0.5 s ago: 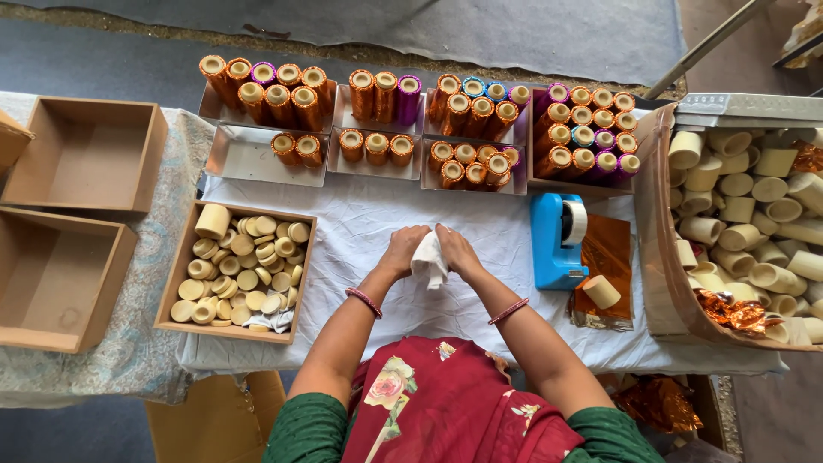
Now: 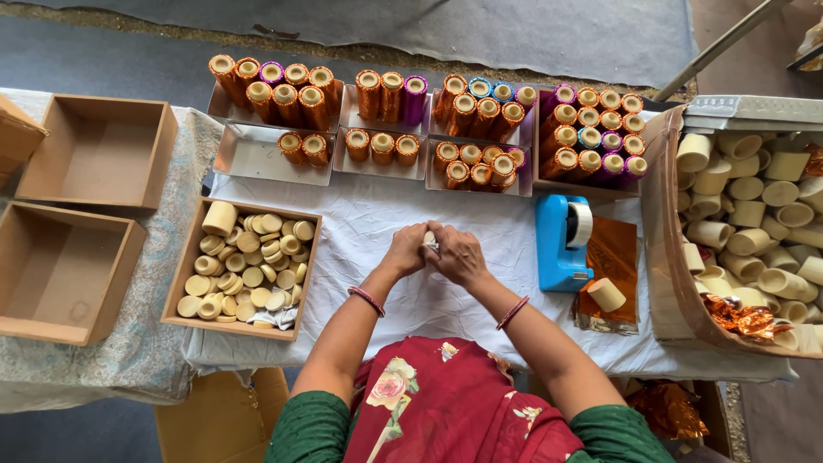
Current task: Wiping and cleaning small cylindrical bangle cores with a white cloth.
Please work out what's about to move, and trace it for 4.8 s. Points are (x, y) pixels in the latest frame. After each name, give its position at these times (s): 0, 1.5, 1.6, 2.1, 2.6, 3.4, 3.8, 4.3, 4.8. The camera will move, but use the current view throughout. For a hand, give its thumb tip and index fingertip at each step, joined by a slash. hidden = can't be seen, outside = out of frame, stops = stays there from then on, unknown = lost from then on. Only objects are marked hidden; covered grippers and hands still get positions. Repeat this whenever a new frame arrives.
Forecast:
right hand: (422, 248)/(431, 221) (421, 260)/(419, 237) (419, 249)/(426, 231) (421, 261)/(420, 236) (431, 232)/(438, 234) (422, 238)/(429, 229) (424, 260)/(421, 242) (433, 232)/(439, 232) (449, 222)/(437, 217)

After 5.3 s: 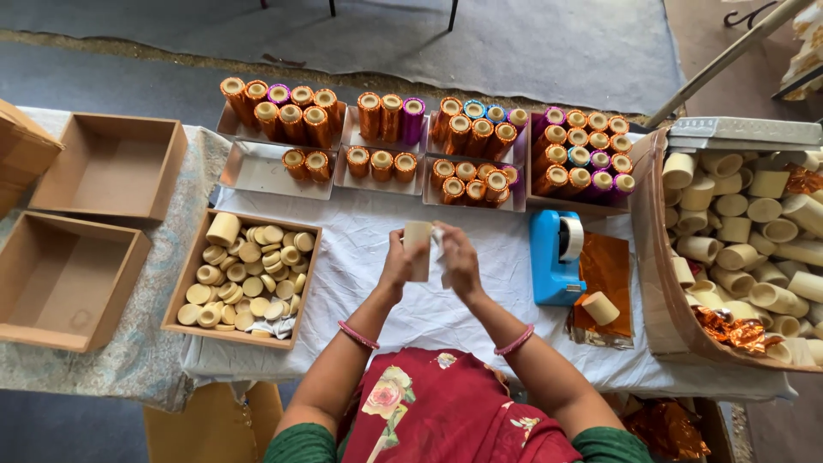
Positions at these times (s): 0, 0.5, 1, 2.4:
white wiping cloth: (442, 252) (452, 218) (457, 219) (438, 241)
beige cylindrical core: (417, 251) (423, 244) (424, 244) (426, 275)
left hand: (422, 242)/(411, 232) (413, 223)/(426, 225) (407, 225)/(421, 222) (429, 251)/(435, 245)
right hand: (447, 237)/(437, 226) (463, 227)/(448, 216) (440, 246)/(446, 218) (435, 258)/(436, 245)

